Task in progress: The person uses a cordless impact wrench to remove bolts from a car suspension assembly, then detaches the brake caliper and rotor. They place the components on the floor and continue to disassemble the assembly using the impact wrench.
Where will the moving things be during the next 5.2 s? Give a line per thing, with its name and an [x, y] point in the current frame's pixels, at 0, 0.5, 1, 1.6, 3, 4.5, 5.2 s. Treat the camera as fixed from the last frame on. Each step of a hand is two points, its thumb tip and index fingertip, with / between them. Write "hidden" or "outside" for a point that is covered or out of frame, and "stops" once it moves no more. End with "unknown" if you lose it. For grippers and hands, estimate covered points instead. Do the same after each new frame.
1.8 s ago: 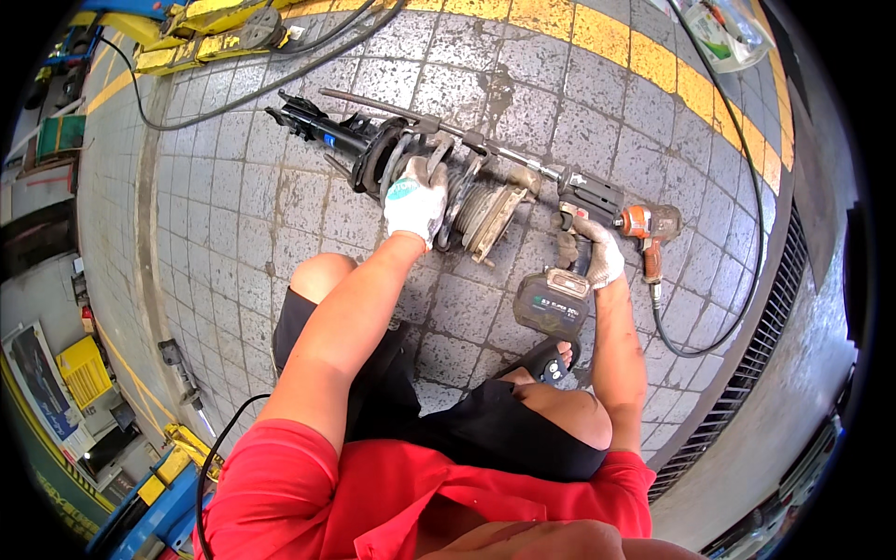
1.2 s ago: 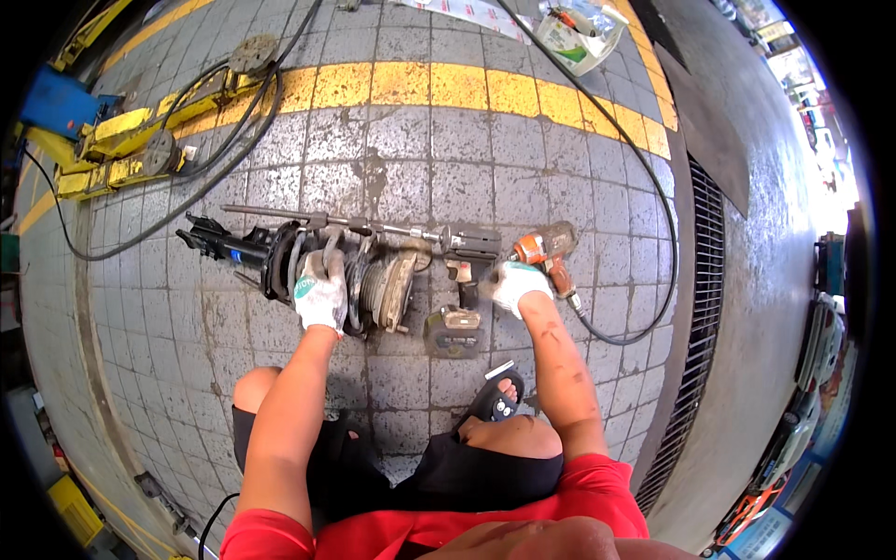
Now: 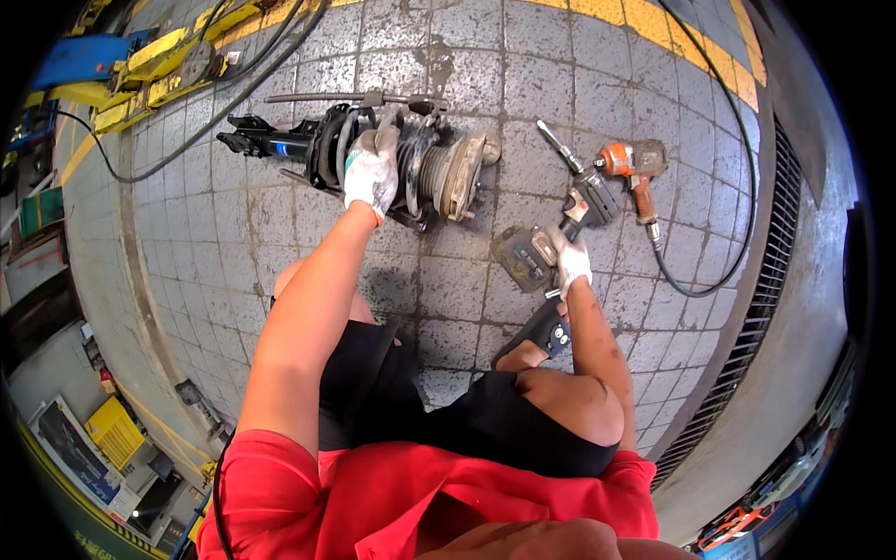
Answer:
dark grey cordless impact wrench: [563, 230] [567, 268] [527, 289] [531, 288] [515, 294] [514, 294] [562, 264]
long chrome socket extension: [559, 146] [539, 184] [475, 212] [476, 214] [467, 220] [475, 221] [471, 210]
left hand: [392, 128]/[383, 136] [399, 91]/[392, 108] [392, 95]/[390, 111] [400, 101]/[394, 112] [390, 113]/[386, 121] [397, 106]/[389, 115] [402, 111]/[384, 115]
right hand: [553, 227]/[555, 231] [560, 261]/[567, 253] [512, 291]/[527, 285] [524, 276]/[510, 268] [509, 269]/[510, 275] [515, 266]/[499, 267] [564, 267]/[571, 280]

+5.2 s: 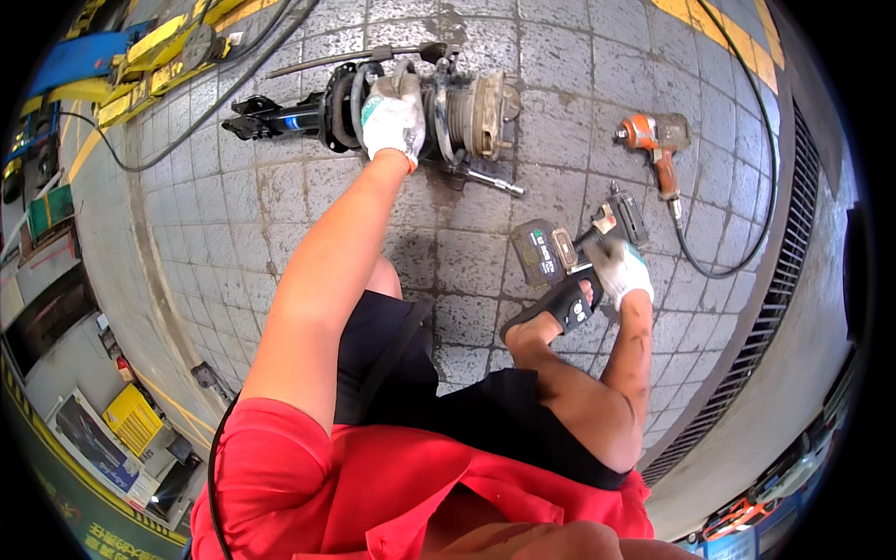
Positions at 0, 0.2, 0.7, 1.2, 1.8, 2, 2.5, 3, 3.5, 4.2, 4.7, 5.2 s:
dark grey cordless impact wrench: [585, 241] [589, 249] [589, 249] [589, 249] [589, 249] [589, 249] [589, 249] [582, 246] [586, 243] [606, 216] [577, 165] [583, 169]
long chrome socket extension: [494, 183] [494, 183] [478, 195] [580, 121] [499, 68] [496, 68] [510, 67] stops
left hand: [418, 79]/[399, 83] [425, 67]/[405, 77] [416, 61]/[403, 75] [427, 80]/[411, 93] [433, 95]/[423, 107] [435, 99]/[435, 105] [434, 92]/[431, 102] [430, 88]/[423, 97] [432, 86]/[421, 95] [426, 82]/[417, 90] [433, 96]/[418, 103] [432, 103]/[424, 109]
right hand: [588, 244]/[594, 258] [508, 205]/[506, 177] [472, 201]/[483, 200] [587, 138]/[586, 128] [500, 77]/[497, 67] [500, 64]/[501, 69] [611, 178]/[602, 159] [580, 261]/[579, 230] [599, 232]/[597, 233] [615, 190]/[599, 186] [587, 119]/[561, 131] [592, 122]/[567, 133]

